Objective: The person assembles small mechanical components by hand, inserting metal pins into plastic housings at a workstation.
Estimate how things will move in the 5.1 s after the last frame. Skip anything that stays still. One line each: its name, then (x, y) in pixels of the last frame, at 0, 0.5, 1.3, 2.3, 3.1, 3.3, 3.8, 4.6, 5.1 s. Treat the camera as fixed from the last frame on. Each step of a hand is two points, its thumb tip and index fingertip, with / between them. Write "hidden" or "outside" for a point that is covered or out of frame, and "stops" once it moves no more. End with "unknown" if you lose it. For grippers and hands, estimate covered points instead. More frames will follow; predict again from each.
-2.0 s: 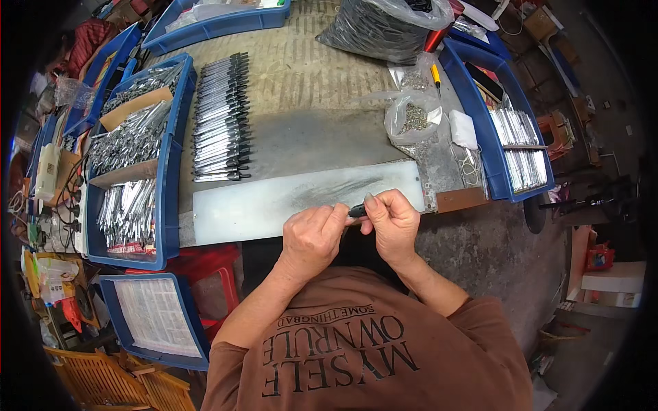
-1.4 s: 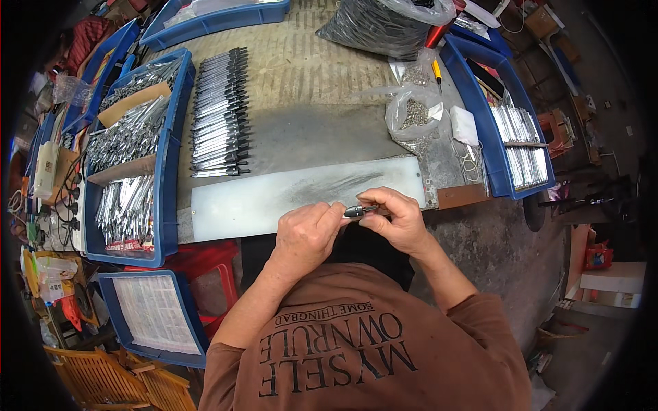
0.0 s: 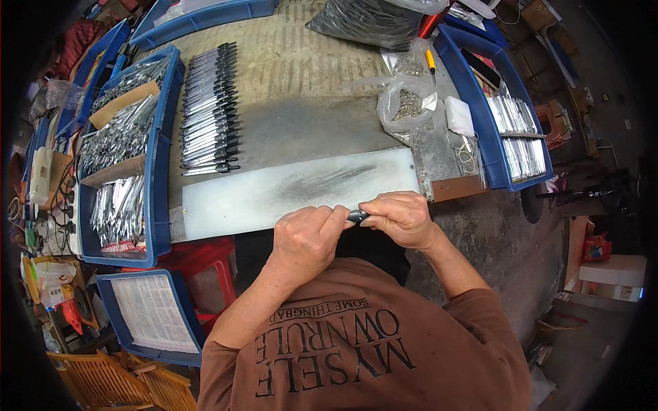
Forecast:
metal drawing compass with black head: (347, 217) (350, 216) (335, 189) stops
left hand: (344, 223)/(341, 214) (347, 222)/(344, 213) (334, 194)/(328, 188) (334, 193)/(329, 187) (338, 192)/(330, 189) (338, 193)/(330, 188) (339, 194)/(331, 188) (340, 195)/(333, 187) (336, 195)/(327, 193)
right hand: (361, 223)/(363, 207) (365, 223)/(366, 206) (410, 147)/(408, 138) (408, 109)/(410, 110) (359, 175)/(358, 171) (354, 181)/(352, 178) (355, 183)/(355, 178) (362, 183)/(360, 176) (413, 107)/(413, 106)

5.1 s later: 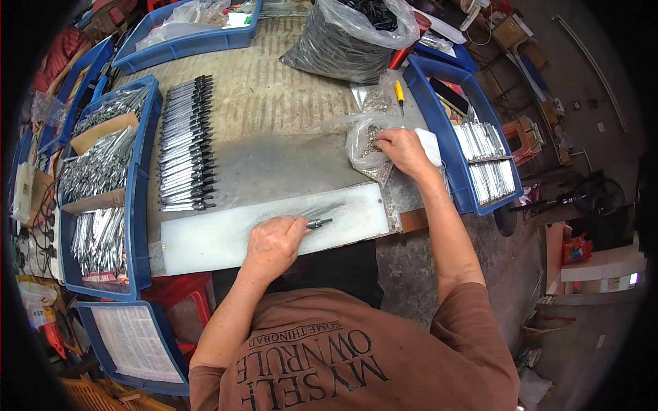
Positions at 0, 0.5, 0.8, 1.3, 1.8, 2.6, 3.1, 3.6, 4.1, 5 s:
right hand: (381, 140)/(381, 138) (381, 141)/(381, 141) (382, 139)/(385, 141) (337, 208)/(339, 207) (327, 222)/(331, 220) (318, 222)/(317, 215) (317, 213)/(313, 212) (320, 213)/(315, 216) (316, 221)/(314, 225) (320, 226)/(322, 230)

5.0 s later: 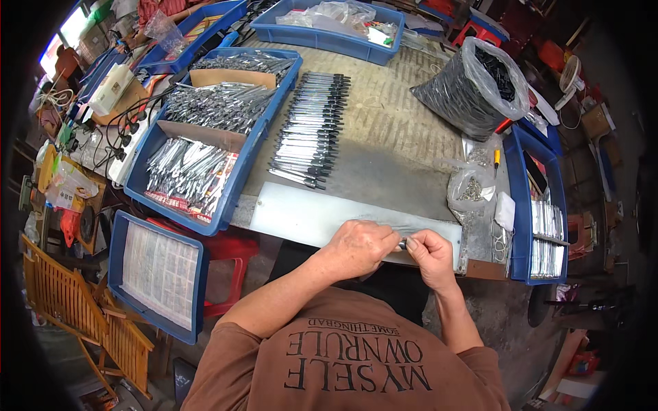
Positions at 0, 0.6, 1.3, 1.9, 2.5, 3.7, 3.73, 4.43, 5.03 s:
metal drawing compass with black head: (399, 244) (312, 183) (302, 181) (297, 178) stops
left hand: (393, 246)/(390, 240) (315, 194)/(316, 181) (299, 177)/(304, 169) (288, 174)/(291, 163) (211, 180)/(207, 177) (359, 217)/(358, 212) (364, 223)/(363, 217) (357, 231)/(351, 231) (358, 229)/(351, 227)
right hand: (408, 239)/(407, 243) (401, 227)/(403, 217) (401, 231)/(400, 224) (401, 230)/(400, 223) (403, 230)/(402, 223) (367, 254)/(369, 247) (362, 258)/(366, 251) (474, 222)/(473, 217) (525, 216)/(529, 215)

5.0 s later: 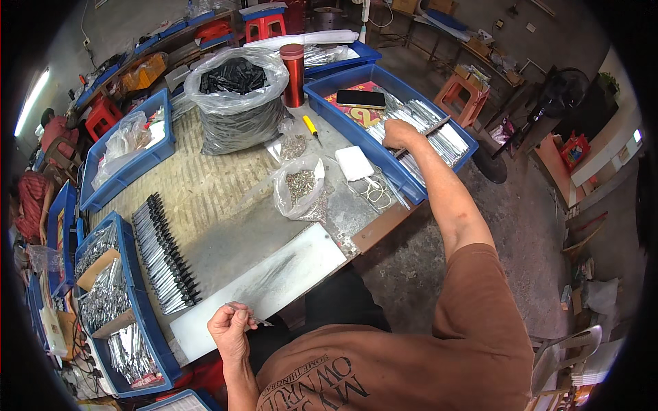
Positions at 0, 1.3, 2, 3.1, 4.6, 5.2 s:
silver metal compass leg: (257, 320) (274, 306) (277, 304) (280, 304) (282, 296) (275, 287)
left hand: (244, 309)/(240, 311) (269, 295)/(271, 293) (277, 296)/(279, 295) (281, 296)/(283, 294) (291, 299)/(286, 296) (276, 287)/(271, 287)
right hand: (389, 142)/(393, 137) (290, 302)/(295, 302) (285, 307)/(295, 306) (285, 309)/(290, 306) (280, 288)/(289, 286) (277, 276)/(283, 281)

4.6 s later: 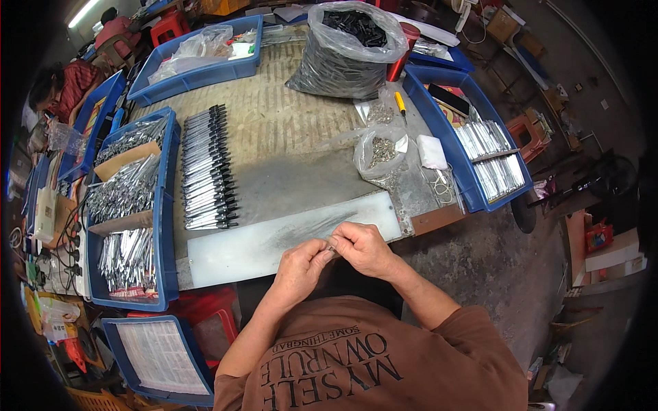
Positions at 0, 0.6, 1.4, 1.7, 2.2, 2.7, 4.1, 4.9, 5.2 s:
silver metal compass leg: (327, 249) (324, 237) (310, 234) (311, 235) (312, 233) (311, 234) (322, 248) (323, 260) (323, 255)
silver metal compass leg: (330, 248) (327, 238) (312, 237) (313, 237) (314, 235) (313, 236) (323, 250) (324, 262) (324, 256)
black plastic compass head housing: hidden hidden hidden hidden (369, 26) (346, 154) (339, 244) (331, 258) (332, 253)
left hand: (335, 255)/(330, 251) (325, 238)/(321, 236) (312, 238)/(305, 235) (312, 238)/(307, 236) (312, 237)/(308, 234) (312, 238)/(305, 237) (321, 255)/(313, 248) (330, 263)/(320, 255) (326, 258)/(317, 250)
right hand: (331, 240)/(339, 241) (329, 227)/(331, 234) (367, 34)/(370, 32) (365, 44)/(367, 41) (371, 24)/(368, 19) (348, 161)/(342, 139) (344, 230)/(350, 248) (332, 247)/(342, 257) (338, 250)/(336, 238)

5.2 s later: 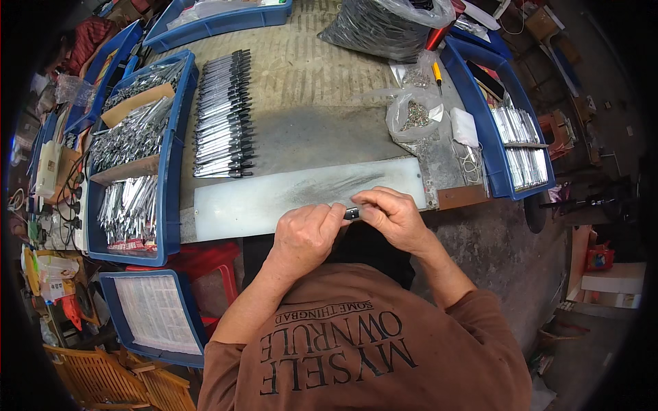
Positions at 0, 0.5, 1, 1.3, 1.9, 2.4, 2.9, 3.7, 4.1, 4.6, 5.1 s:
silver metal compass leg: (342, 215) (346, 221) (346, 215) (348, 217) (347, 210) (335, 194) stops
silver metal compass leg: (343, 217) (347, 223) (347, 217) (349, 219) (348, 212) (336, 196) stops
black plastic compass head housing: (353, 214) (357, 219) (357, 215) (359, 216) (360, 208) (347, 193) stops
left hand: (345, 219)/(338, 209) (349, 226)/(341, 218) (348, 223)/(343, 207) (348, 224)/(344, 208) (348, 213)/(343, 204) (337, 199)/(332, 194) stops
right hand: (360, 211)/(359, 199) (361, 226)/(359, 211) (362, 221)/(362, 205) (362, 221)/(361, 205) (366, 213)/(362, 192) (420, 120)/(419, 115) (413, 122)/(413, 124) stops

